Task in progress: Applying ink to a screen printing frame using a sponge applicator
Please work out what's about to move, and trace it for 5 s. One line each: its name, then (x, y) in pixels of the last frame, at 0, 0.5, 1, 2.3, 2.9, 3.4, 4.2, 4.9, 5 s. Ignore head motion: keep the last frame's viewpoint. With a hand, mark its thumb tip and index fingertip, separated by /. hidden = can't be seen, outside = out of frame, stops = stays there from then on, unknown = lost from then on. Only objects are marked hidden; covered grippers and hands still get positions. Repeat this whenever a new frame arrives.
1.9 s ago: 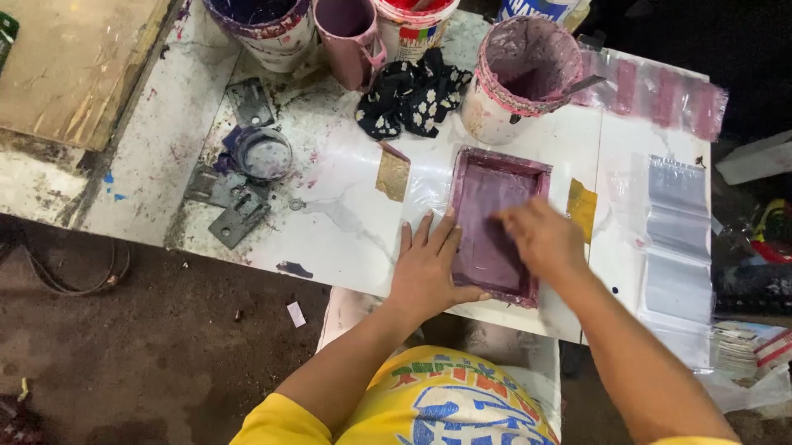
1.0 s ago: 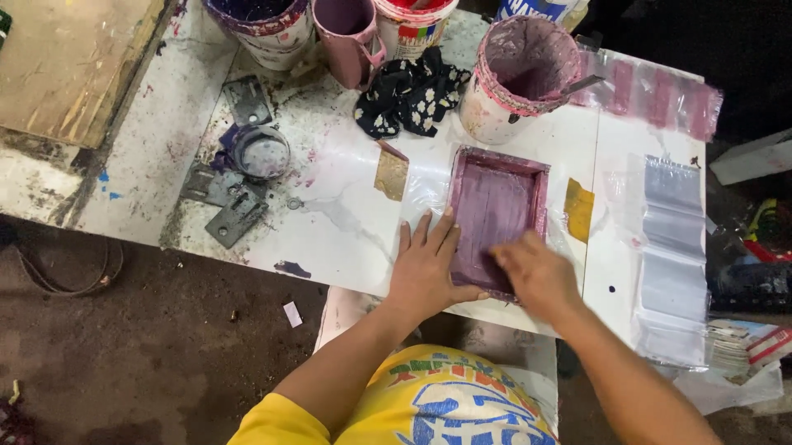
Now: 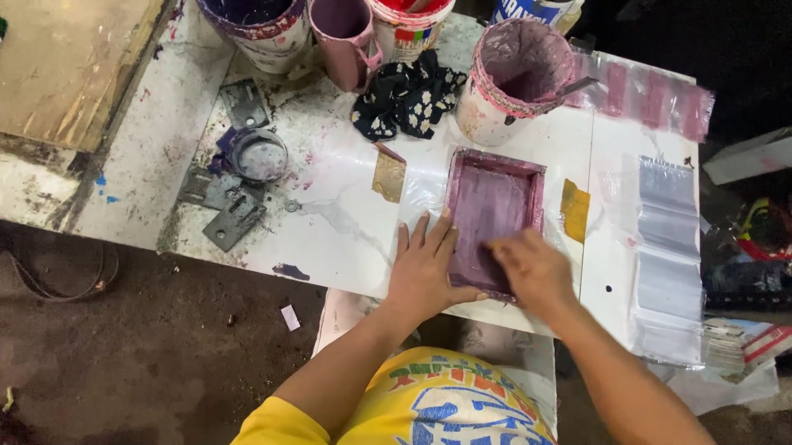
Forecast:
small yellow squeegee applicator: (493, 246) (507, 215) (502, 254) (481, 272) (482, 213) (481, 262) (475, 262) (485, 179) (483, 191)
right hand: (494, 253)/(492, 248) (505, 225)/(508, 217) (502, 262)/(501, 256) (491, 286)/(486, 280) (482, 222)/(479, 215) (486, 268)/(483, 266) (481, 270)/(478, 268) (485, 182)/(485, 181) (483, 196)/(480, 195)

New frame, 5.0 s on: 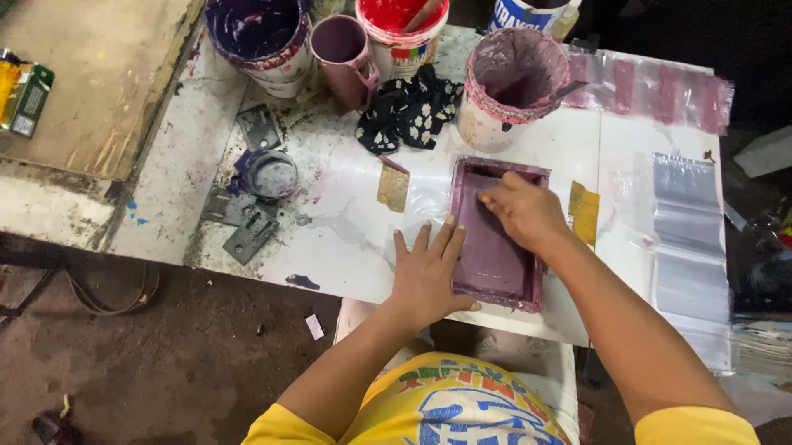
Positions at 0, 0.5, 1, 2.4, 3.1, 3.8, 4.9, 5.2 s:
small yellow squeegee applicator: (486, 198) (487, 261) (485, 258) (492, 214) (509, 217) (491, 258) (480, 270) (494, 284)
left hand: (475, 303)/(462, 230) (474, 305)/(461, 231) (477, 278)/(461, 218) (465, 295)/(458, 223) stops
right hand: (486, 203)/(483, 201) (499, 273)/(489, 269) (490, 263)/(493, 262) (495, 219)/(494, 218) (511, 219)/(514, 215) (497, 267)/(492, 259) (487, 277)/(486, 274) (500, 290)/(509, 287)

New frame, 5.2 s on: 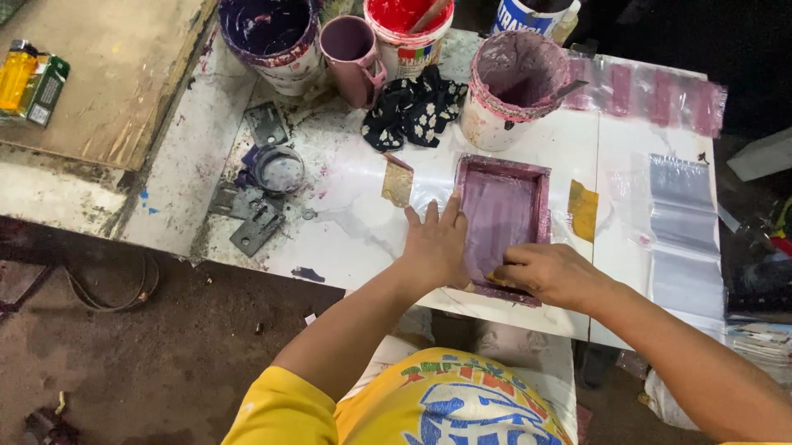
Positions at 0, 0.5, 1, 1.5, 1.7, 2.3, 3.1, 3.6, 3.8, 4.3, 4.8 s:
small yellow squeegee applicator: (495, 277) (510, 206) (500, 207) (507, 180) (497, 187) (489, 279) (507, 246) (524, 245) (523, 203) (496, 219) (506, 188)
right hand: (501, 282)/(510, 280) (512, 213)/(512, 208) (501, 216)/(501, 209) (512, 186)/(513, 177) (500, 193)/(499, 187) (493, 285)/(490, 278) (519, 247)/(519, 246) (528, 243)/(530, 242) (526, 205)/(531, 198) (502, 228)/(500, 225) (510, 193)/(512, 189)

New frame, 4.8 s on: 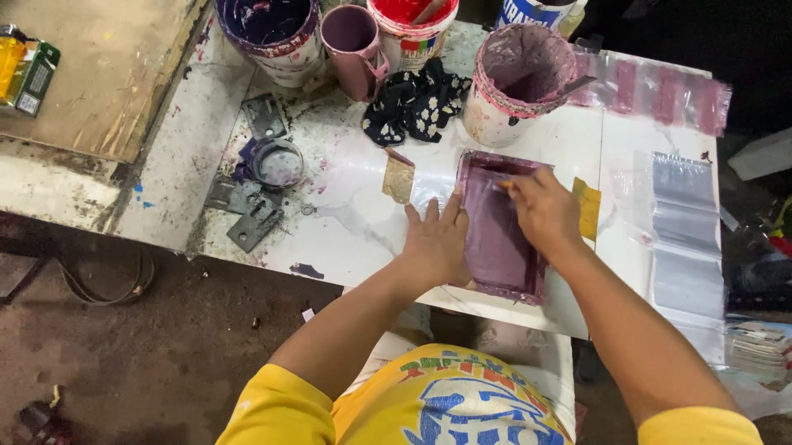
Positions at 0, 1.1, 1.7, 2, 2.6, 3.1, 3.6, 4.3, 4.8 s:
small yellow squeegee applicator: (507, 184) (506, 176) (494, 254) (496, 254) (497, 212) (488, 270) (504, 177) (490, 273) (493, 276)
right hand: (511, 190)/(513, 185) (514, 181)/(515, 180) (496, 265)/(498, 261) (495, 253)/(499, 258) (498, 217)/(496, 209) (493, 279)/(492, 272) (507, 183)/(508, 179) (490, 283)/(491, 277) (493, 294)/(492, 283)

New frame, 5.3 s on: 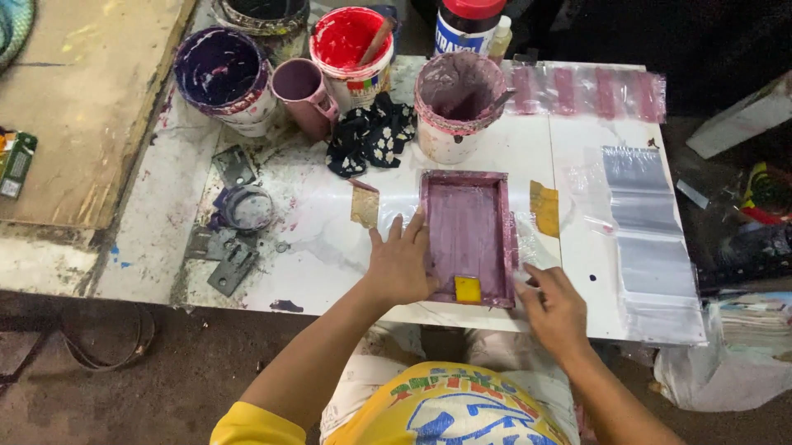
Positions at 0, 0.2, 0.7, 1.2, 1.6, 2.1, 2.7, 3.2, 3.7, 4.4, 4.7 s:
small yellow squeegee applicator: (468, 289) (468, 289) (468, 289) (468, 289) (468, 289) (468, 289) (468, 289) (466, 287) (449, 285) (413, 283) (414, 282)
purple ink-stained screen printing frame: (467, 237) (467, 237) (467, 237) (467, 237) (467, 237) (467, 237) (466, 237) (467, 238) (451, 237) (413, 233) (414, 233)
left hand: (439, 281)/(427, 228) (421, 253)/(412, 213) (391, 247)/(381, 218) (383, 241)/(373, 210) (410, 243)/(400, 224) (433, 241)/(418, 241) (428, 244)/(416, 249) (420, 245)/(412, 250) (410, 240)/(404, 243) (372, 237)/(365, 234) (371, 237)/(365, 231)
right hand: (520, 285)/(524, 268) (538, 270)/(540, 256) (529, 258)/(533, 238) (533, 274)/(538, 248) (532, 278)/(539, 250) (526, 278)/(535, 252) stops

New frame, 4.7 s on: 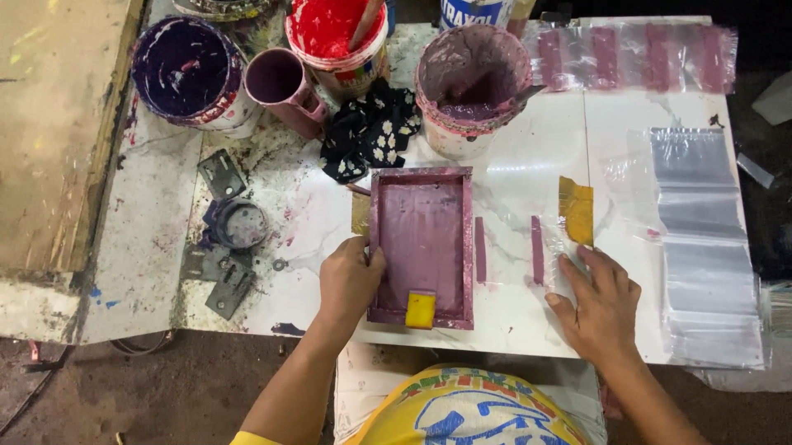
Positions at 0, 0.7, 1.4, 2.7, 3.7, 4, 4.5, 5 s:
left hand: (374, 251)/(367, 244) (378, 255)/(369, 260) (380, 254)/(376, 247) (379, 251)/(375, 243) stops
right hand: (550, 294)/(560, 264) (475, 341)/(479, 318) (477, 333)/(482, 312) stops

